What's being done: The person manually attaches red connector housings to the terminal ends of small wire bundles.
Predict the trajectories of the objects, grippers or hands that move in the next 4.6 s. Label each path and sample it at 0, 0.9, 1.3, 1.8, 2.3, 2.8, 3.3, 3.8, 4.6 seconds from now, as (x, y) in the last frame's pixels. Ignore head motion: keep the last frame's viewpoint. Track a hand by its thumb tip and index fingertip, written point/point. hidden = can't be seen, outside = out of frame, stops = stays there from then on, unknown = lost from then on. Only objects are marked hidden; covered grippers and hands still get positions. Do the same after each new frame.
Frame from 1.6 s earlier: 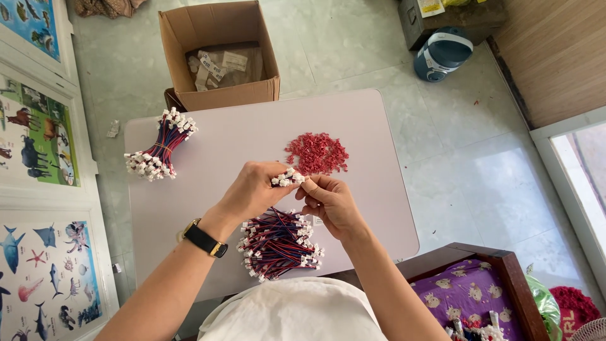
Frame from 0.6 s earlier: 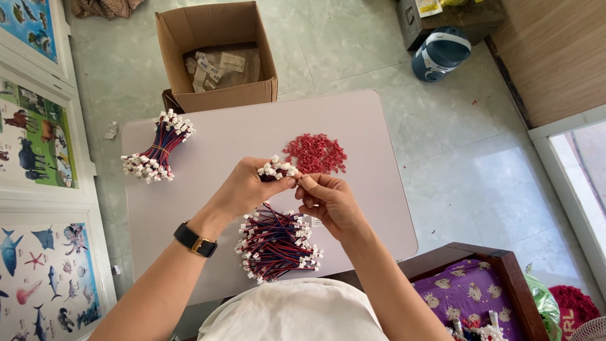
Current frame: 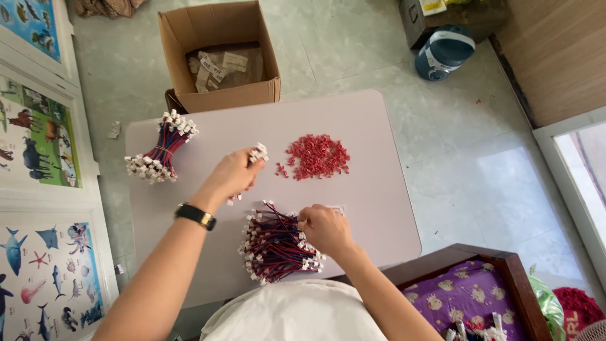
small bunch of wires with white connectors: (252, 161) (277, 177) (280, 184) (281, 185) (248, 170) (283, 174) (285, 178) (280, 184) (277, 185)
red and blue wire with white ends: (292, 221) (290, 192) (295, 194) (297, 194) (258, 191) hidden hidden hidden hidden
red and blue wire with white ends: hidden hidden hidden hidden hidden (286, 209) (293, 194) stops
left hand: (266, 165)/(262, 167) (291, 182)/(290, 178) (294, 191)/(292, 186) (297, 191)/(299, 185) (268, 171)/(266, 179) (286, 177)/(286, 170) (295, 182)/(292, 175) (296, 188)/(294, 179) (291, 191)/(290, 185)
right hand: (302, 224)/(304, 222) (298, 183)/(292, 187) (307, 187)/(308, 176) (310, 186)/(303, 193) (296, 200)/(295, 196) (297, 207)/(295, 201) (304, 179)/(300, 185) (305, 181)/(301, 185) (302, 186)/(296, 191)

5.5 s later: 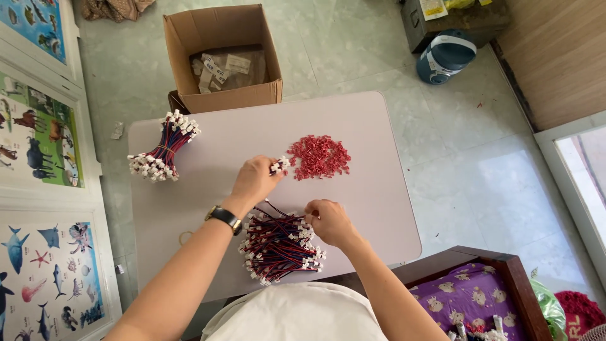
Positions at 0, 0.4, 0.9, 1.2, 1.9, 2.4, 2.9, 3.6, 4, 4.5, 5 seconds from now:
small bunch of wires with white connectors: (276, 168) (277, 168) (285, 178) (284, 181) (282, 182) (278, 178) (207, 172) (286, 168) (288, 166) (293, 167) (277, 175)
red and blue wire with white ends: (297, 217) (290, 212) (288, 201) (296, 196) (298, 196) (291, 193) (233, 190) hidden hidden hidden hidden
red and blue wire with white ends: hidden hidden hidden hidden (244, 172) (244, 172) (244, 172) (262, 201) (282, 192) (285, 192) (279, 192)
left hand: (281, 173)/(276, 165) (278, 173)/(273, 168) (300, 182)/(296, 181) (299, 191)/(296, 186) (301, 193)/(301, 188) (296, 194)/(297, 188) (227, 163)/(233, 171) (288, 173)/(285, 168) (285, 172)/(286, 165) (294, 173)/(291, 166) (293, 182)/(288, 177)
right hand: (309, 217)/(308, 213) (304, 210)/(300, 206) (307, 187)/(300, 187) (308, 192)/(303, 186) (310, 189)/(302, 195) (303, 189)/(297, 196) (272, 203)/(275, 199) (292, 209)/(293, 204) (311, 194)/(305, 193) (309, 182)/(303, 186) (306, 180)/(300, 180)

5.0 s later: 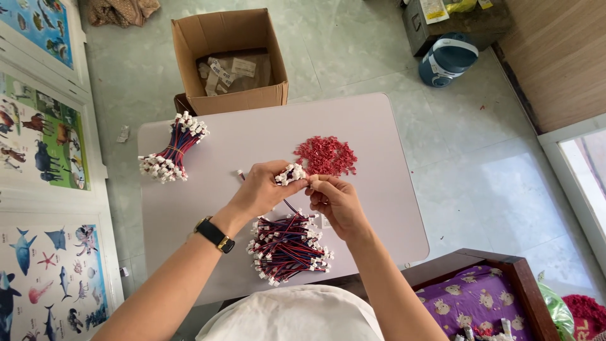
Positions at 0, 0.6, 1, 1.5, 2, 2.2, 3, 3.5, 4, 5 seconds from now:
small bunch of wires with white connectors: (288, 175) (282, 189) (263, 178) (249, 185) (278, 165) (287, 172) (291, 171) (299, 175) (292, 177) (283, 183)
red and blue wire with white ends: (300, 188) (286, 205) (261, 197) (232, 198) hidden hidden hidden hidden hidden hidden
red and blue wire with white ends: (288, 205) (288, 205) (281, 203) (274, 201) (269, 200) (271, 200) (288, 202) (295, 201) (302, 189) (297, 194)
left hand: (303, 183)/(298, 178) (296, 193)/(292, 189) (276, 189)/(274, 187) (262, 194)/(258, 194) (282, 171)/(279, 167) (285, 170)/(289, 170) (293, 180)/(289, 175) (303, 186)/(296, 184) (305, 183)/(303, 176) (298, 191)/(291, 185)
right hand: (315, 181)/(309, 180) (305, 185)/(301, 192) (284, 184)/(281, 192) (269, 190)/(266, 197) (279, 213)/(280, 204) (281, 210)/(283, 202) (304, 212)/(300, 211) (307, 195)/(301, 198) (314, 180)/(306, 183) (309, 187)/(303, 192)

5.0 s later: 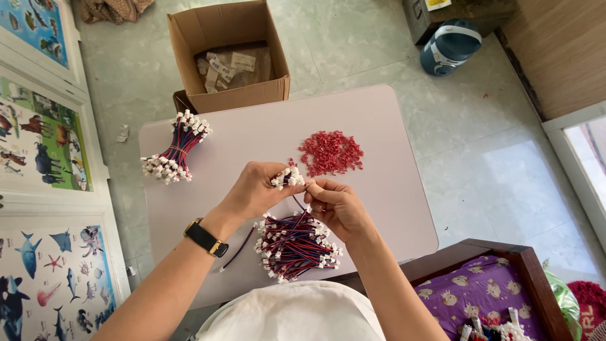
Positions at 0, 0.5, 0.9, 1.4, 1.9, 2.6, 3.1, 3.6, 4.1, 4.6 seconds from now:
small bunch of wires with white connectors: (286, 179) (279, 170) (202, 177) (207, 192) (286, 160) (294, 154) (311, 152) (313, 162) (314, 174) (305, 167)
red and blue wire with white ends: (301, 190) (291, 192) (226, 198) hidden hidden hidden hidden hidden hidden hidden
red and blue wire with white ends: (240, 248) (240, 248) (240, 248) (250, 244) (263, 220) (319, 186) (320, 181) (328, 178) (334, 182) (318, 179)
left hand: (302, 186)/(294, 181) (292, 187)/(293, 182) (226, 170)/(232, 177) (229, 180)/(226, 186) (285, 165)/(281, 162) (295, 160)/(287, 158) (320, 162)/(315, 168) (328, 169)/(325, 165) (327, 180)/(321, 173) (316, 177)/(314, 173)
right hand: (312, 182)/(307, 188) (300, 184)/(295, 189) (264, 227)/(256, 221) (229, 284)/(225, 278) (275, 230)/(266, 222) (342, 177)/(334, 178) (333, 170)/(325, 175) (335, 170)/(328, 173) (333, 175)/(326, 183) (322, 173)/(317, 181)

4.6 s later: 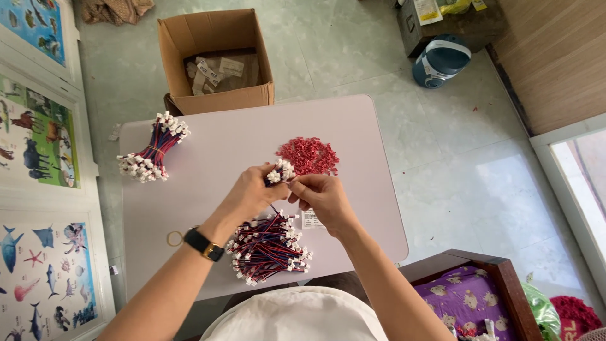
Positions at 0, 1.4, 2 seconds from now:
small bunch of wires with white connectors: (277, 174) (260, 166) (265, 164)
left hand: (288, 185)/(287, 181) (261, 173)/(255, 167) (270, 171)/(263, 166)
right hand: (294, 181)/(290, 189) (309, 192)/(307, 195) (305, 189)/(301, 192)

